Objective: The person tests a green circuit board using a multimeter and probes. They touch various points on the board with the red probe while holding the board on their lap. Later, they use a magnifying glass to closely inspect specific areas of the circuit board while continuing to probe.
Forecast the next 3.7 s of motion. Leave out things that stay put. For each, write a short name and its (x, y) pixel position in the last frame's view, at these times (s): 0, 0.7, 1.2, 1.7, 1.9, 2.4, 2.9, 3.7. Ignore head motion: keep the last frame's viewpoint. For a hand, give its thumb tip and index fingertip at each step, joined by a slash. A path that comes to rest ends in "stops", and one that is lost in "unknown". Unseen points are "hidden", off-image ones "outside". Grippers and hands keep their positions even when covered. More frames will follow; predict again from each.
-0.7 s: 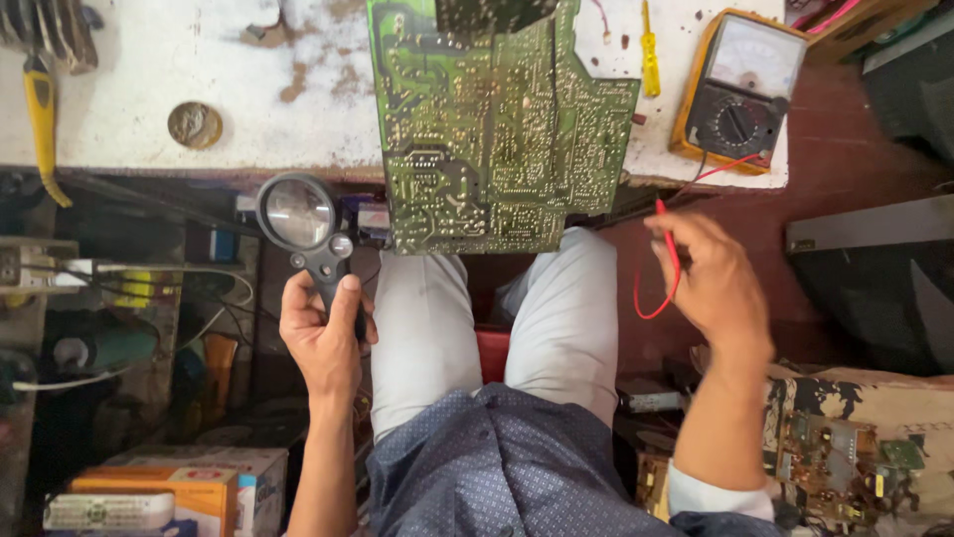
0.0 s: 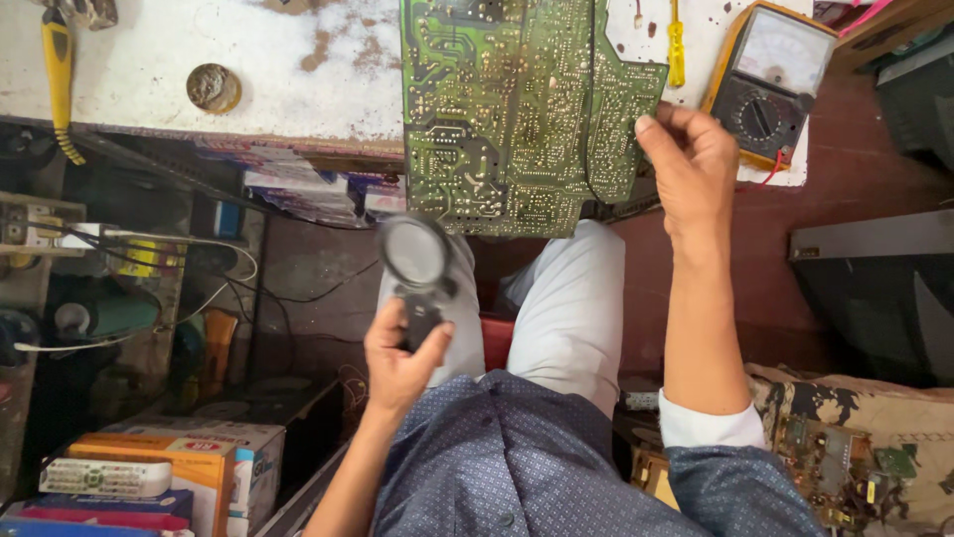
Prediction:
black magnifying glass: (419, 279) (535, 244) (517, 242) (515, 232) (515, 230) (514, 231) (509, 234) (496, 239)
large green circuit board: (514, 112) (526, 113) (524, 109) (519, 95) (515, 95) (514, 91) (518, 97) (514, 105)
left hand: (449, 326)/(433, 314) (551, 312)/(544, 266) (538, 313)/(530, 260) (533, 305)/(524, 263) (533, 302)/(524, 260) (532, 302)/(524, 260) (528, 305)/(519, 265) (519, 305)/(511, 264)
right hand: (645, 120)/(649, 105) (651, 106)/(648, 100) (653, 99)/(630, 77) (639, 74)/(599, 46) (625, 92)/(590, 42) (628, 98)/(586, 48) (629, 100)/(591, 48) (627, 112)/(597, 51)

